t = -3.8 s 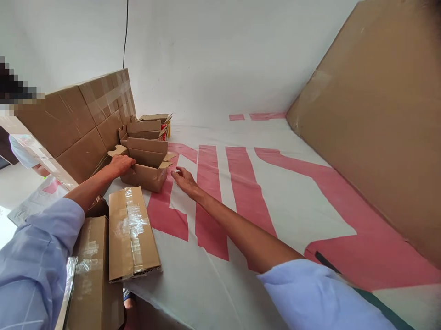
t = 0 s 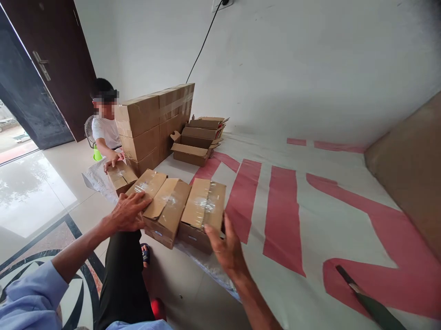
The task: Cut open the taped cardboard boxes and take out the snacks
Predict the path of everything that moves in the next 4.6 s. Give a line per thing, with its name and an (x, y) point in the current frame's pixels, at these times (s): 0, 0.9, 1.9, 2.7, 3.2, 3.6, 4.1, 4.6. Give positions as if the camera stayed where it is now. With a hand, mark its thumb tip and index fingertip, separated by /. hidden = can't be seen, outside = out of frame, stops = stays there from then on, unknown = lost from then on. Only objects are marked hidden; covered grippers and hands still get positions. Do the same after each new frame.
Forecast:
small taped cardboard box: (203, 213) (254, 229) (327, 313) (337, 317) (316, 292) (320, 296) (317, 294) (317, 294)
small taped cardboard box: (167, 211) (208, 218) stops
small taped cardboard box: (144, 192) (173, 200) stops
small taped cardboard box: (122, 177) (143, 182) (145, 178) stops
green utility knife: (372, 304) (372, 304) (372, 304) outside outside (436, 313) outside outside
left hand: (145, 223)/(152, 199) (147, 190)/(149, 181) (255, 249)/(266, 252) (267, 267)/(266, 251) (252, 246)/(256, 248) (262, 257)/(267, 248) (254, 254)/(267, 242) (250, 255)/(270, 238)
right hand: (205, 221)/(214, 206) (268, 243)/(267, 224) outside/(374, 301) unknown

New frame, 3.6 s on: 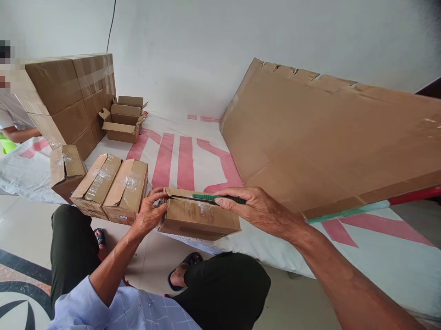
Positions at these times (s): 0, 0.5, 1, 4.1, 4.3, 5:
green utility knife: (214, 198) (221, 196) (267, 206) hidden (274, 217) (246, 228)
left hand: (170, 205)/(173, 198) (167, 206)/(173, 194) (165, 207)/(175, 190) (170, 214)/(184, 190) (171, 213)/(176, 180) (179, 231)/(183, 189)
right hand: (213, 198)/(210, 203) (220, 196)/(217, 201) (265, 211)/(261, 209) unknown

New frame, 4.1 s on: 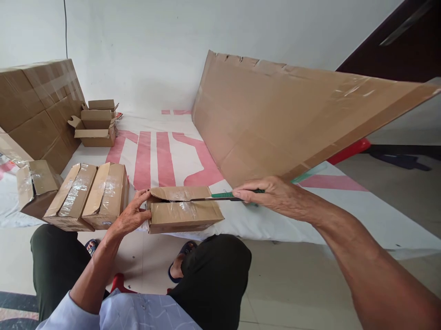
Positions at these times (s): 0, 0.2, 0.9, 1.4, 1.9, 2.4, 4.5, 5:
small taped cardboard box: (184, 210) (184, 208) (185, 208) (183, 207) (185, 217) (185, 217) (88, 142) (88, 150)
green utility knife: hidden (242, 198) (226, 212) stops
white Super Meal snack packets: hidden hidden (184, 212) (179, 208) (178, 164) (133, 147) (125, 146) hidden
left hand: (150, 216)/(160, 189) (151, 215)/(152, 181) (161, 230)/(160, 188) (157, 227)/(160, 187) (159, 186)/(156, 169) (127, 152)/(124, 150) (69, 152)/(72, 154) (84, 163)/(80, 161)

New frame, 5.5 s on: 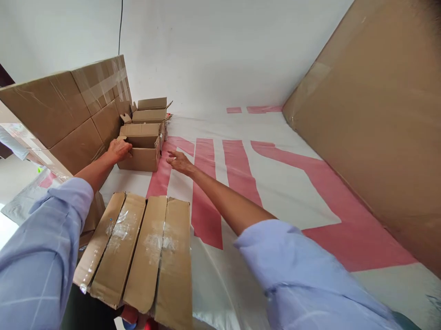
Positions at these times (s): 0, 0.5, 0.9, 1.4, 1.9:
small taped cardboard box: (140, 149) (132, 154) stops
small taped cardboard box: (162, 257) (162, 257) (163, 262) (265, 306) (238, 284)
green utility knife: (405, 322) (405, 322) (368, 299) (377, 291) (272, 292)
left hand: (131, 156)/(128, 154) (135, 168)/(142, 155) (153, 248)/(165, 203) (240, 275)/(196, 229) (184, 245)/(176, 216)
right hand: (163, 160)/(165, 152) (209, 259)/(210, 225) (345, 298)/(349, 295) (412, 329)/(382, 307) (313, 321)/(291, 297)

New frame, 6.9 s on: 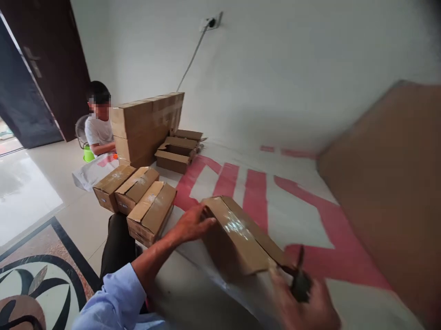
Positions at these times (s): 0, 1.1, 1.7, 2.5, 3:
small taped cardboard box: (241, 240) (248, 247) (249, 248) (250, 245) (254, 247)
green utility knife: (300, 280) (349, 276) (262, 226) (354, 259) (344, 292)
left hand: (216, 224)/(214, 213) (204, 218)/(207, 218) (207, 227)/(219, 216) (204, 225)/(220, 212) (222, 254)/(221, 202)
right hand: (273, 265)/(285, 265) (321, 251)/(323, 267) (258, 231)/(258, 240) (340, 259)/(330, 255) (341, 291)/(343, 288)

